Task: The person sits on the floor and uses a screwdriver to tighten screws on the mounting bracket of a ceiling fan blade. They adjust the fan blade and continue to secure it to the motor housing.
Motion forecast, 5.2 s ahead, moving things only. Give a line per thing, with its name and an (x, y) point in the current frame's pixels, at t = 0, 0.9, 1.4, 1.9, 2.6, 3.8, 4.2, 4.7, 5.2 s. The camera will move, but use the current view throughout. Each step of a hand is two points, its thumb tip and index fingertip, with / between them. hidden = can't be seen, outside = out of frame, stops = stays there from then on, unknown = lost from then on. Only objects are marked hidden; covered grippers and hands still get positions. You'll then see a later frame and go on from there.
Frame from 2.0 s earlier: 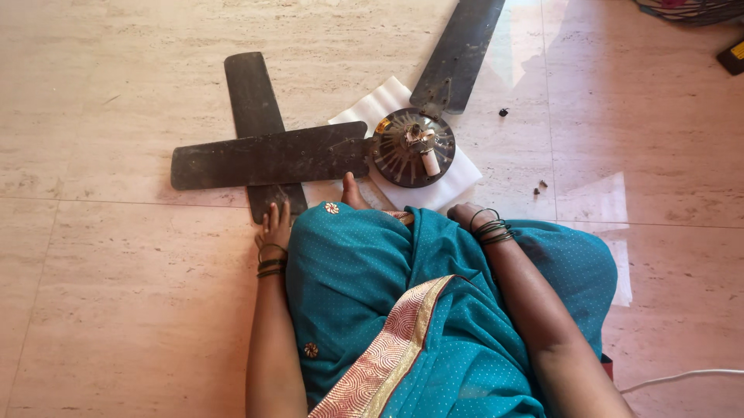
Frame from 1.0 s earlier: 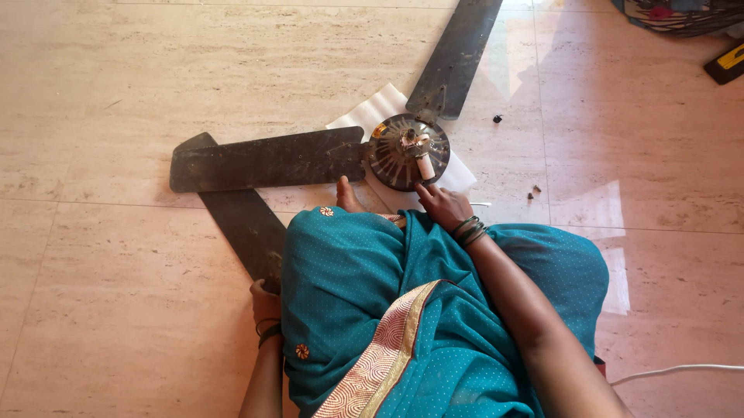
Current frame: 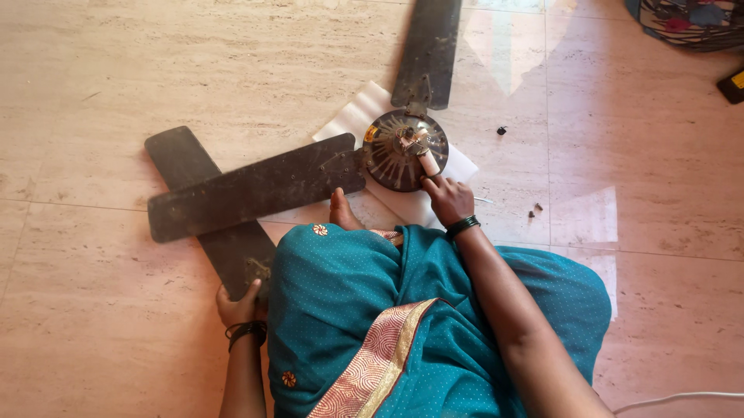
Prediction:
dark fan blade with mounting bracket: (216, 228) (64, 292) (162, 142) (469, 154) (490, 196) (548, 184) (540, 192) (548, 219) (542, 221)
ceiling fan motor with two blades: (406, 150) (410, 151) (420, 148) (420, 148) (420, 148) (411, 141) (413, 140) (410, 135) (404, 131)
black-handled screwdriver: (478, 199) (483, 228) (516, 228) (561, 228) (524, 229) hidden (569, 214) (567, 226) (554, 229)
left hand: (257, 281)/(234, 277) (62, 391)/(52, 409) (89, 313)/(68, 304) (347, 176)/(338, 161) (393, 177)/(389, 171) (401, 182)/(375, 152) (410, 183)/(379, 152) (414, 173)/(379, 156) (420, 165)/(384, 160)
right hand: (434, 188)/(425, 182) (430, 208)/(429, 178) (444, 205)/(446, 197) (574, 196)/(570, 191) (456, 245)/(458, 201) (536, 197)/(528, 178) (515, 194)/(508, 178) (515, 210)/(502, 199) (506, 208)/(491, 192)

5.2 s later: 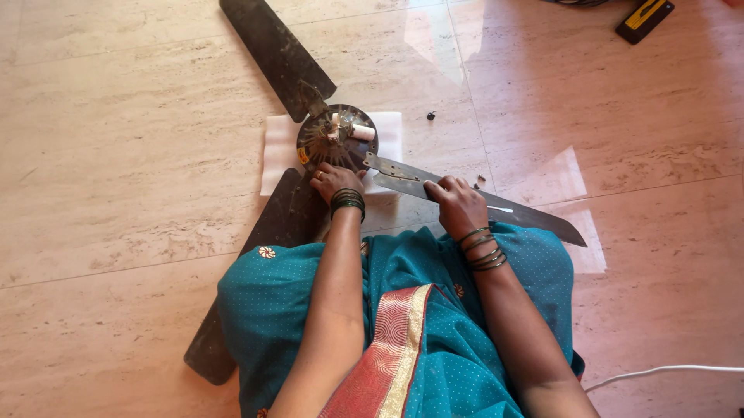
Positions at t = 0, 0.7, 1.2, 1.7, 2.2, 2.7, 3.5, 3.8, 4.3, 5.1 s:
dark fan blade with mounting bracket: (479, 202) (479, 213) (483, 215) (480, 210) (477, 197) (480, 184) (478, 171) (476, 167) (473, 165) (469, 163)
ceiling fan motor with two blades: (337, 142) (327, 143) (334, 149) (334, 149) (334, 151) stops
black-handled screwdriver: (491, 208) (489, 219) (489, 214) (489, 214) (479, 203) (473, 193) (478, 184) stops
white cylindrical capacitor: (363, 132) (355, 129) (315, 144) (281, 157) stops
left hand: (364, 171)/(328, 172) (359, 146)/(367, 128) (327, 121)/(323, 102) (286, 163)/(275, 150) (333, 165)/(320, 150) (362, 188)/(350, 175) (384, 207)/(374, 181) (386, 204)/(381, 170) stops
right hand: (444, 196)/(427, 185) (443, 201)/(428, 194) (445, 204)/(430, 197) (445, 201)/(428, 188) (438, 197)/(414, 177) (430, 188)/(409, 173) (440, 178)/(414, 164) stops

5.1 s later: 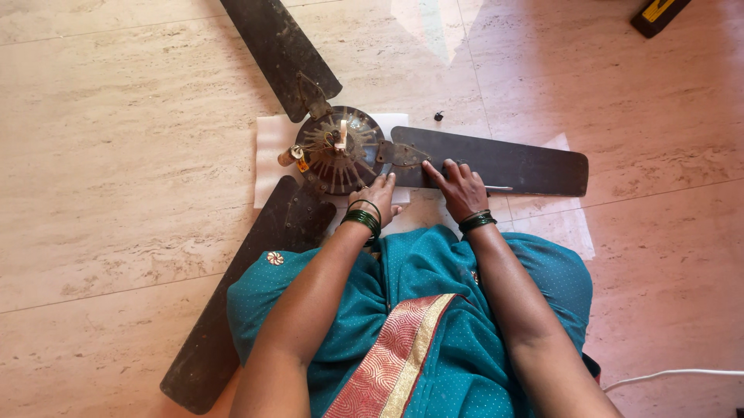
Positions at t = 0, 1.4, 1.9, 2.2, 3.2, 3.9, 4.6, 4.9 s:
black-handled screwdriver: (489, 188) (512, 222) (503, 219) (495, 218) (430, 182) (394, 162) (437, 158) (434, 149)
small dark screw: hidden hidden hidden hidden (410, 166) (376, 163) hidden hidden
left hand: (399, 209)/(391, 171) (402, 205)/(400, 182) (405, 189)/(408, 168) (406, 186)/(411, 165) (413, 188)/(411, 171) (419, 192)/(416, 179) stops
right hand: (456, 183)/(425, 160) (469, 211)/(464, 208) (459, 210)/(450, 209) (441, 219)/(440, 214) (413, 171)/(413, 166) (380, 162)/(378, 159) (380, 162)/(382, 163) (385, 165)/(384, 164)

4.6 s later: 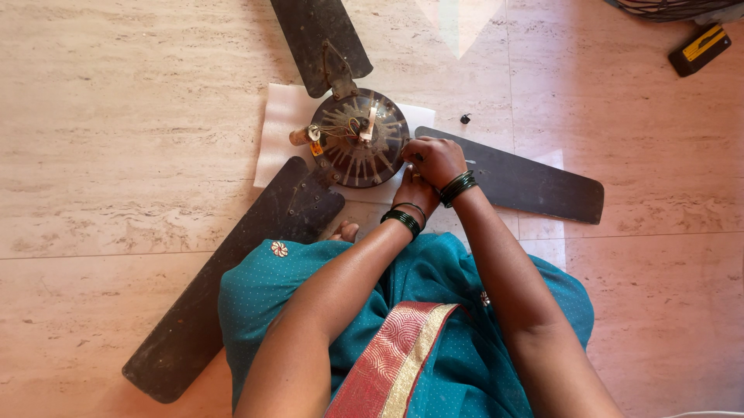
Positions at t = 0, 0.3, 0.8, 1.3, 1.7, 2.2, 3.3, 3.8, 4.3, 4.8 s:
black-handled screwdriver: (465, 161) (465, 152) (462, 147) (465, 152) (462, 143) (468, 160) stops

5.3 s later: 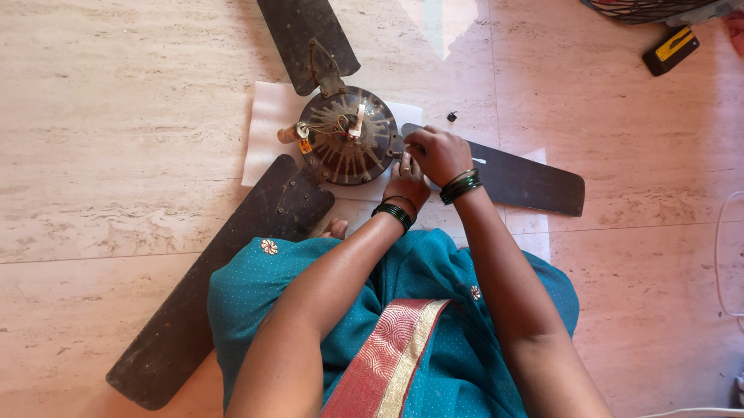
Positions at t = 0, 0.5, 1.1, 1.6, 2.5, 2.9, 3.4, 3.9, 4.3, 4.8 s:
black-handled screwdriver: (473, 160) (461, 155) (461, 155) (460, 157) (458, 162) (456, 161) (453, 161) (464, 170) (474, 179) (447, 204)
right hand: (408, 147)/(409, 142) (400, 153)/(399, 153) (399, 147)/(398, 151) (400, 144)/(393, 144) (398, 147)/(398, 150) (391, 151)/(397, 147) (393, 151)/(395, 148) (393, 151)/(401, 144) (470, 179)/(475, 162) (447, 209)/(450, 195)

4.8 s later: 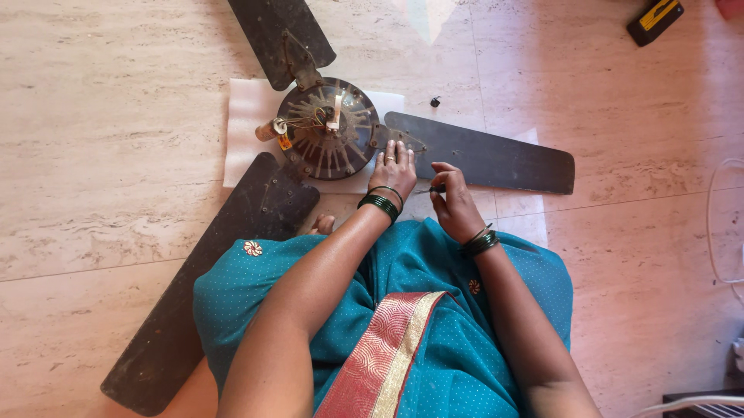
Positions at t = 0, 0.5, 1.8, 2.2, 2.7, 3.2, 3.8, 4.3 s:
black-handled screwdriver: (434, 189) (460, 166) (388, 133) (389, 130) (392, 131) (389, 132) (391, 128) (392, 126)
left hand: (404, 169)/(409, 148) (403, 167)/(408, 149) (407, 177)/(403, 159) (408, 177)/(404, 154) (406, 173)/(400, 155) (403, 180)/(400, 161) (404, 181)/(402, 156) (403, 172)/(399, 150)
right hand: (434, 194)/(436, 180) (458, 171)/(470, 151) (389, 141)/(392, 116) (393, 136)/(392, 111) (392, 135)/(397, 113) (384, 139)/(392, 115) (391, 138)/(394, 102) (396, 131)/(399, 102)

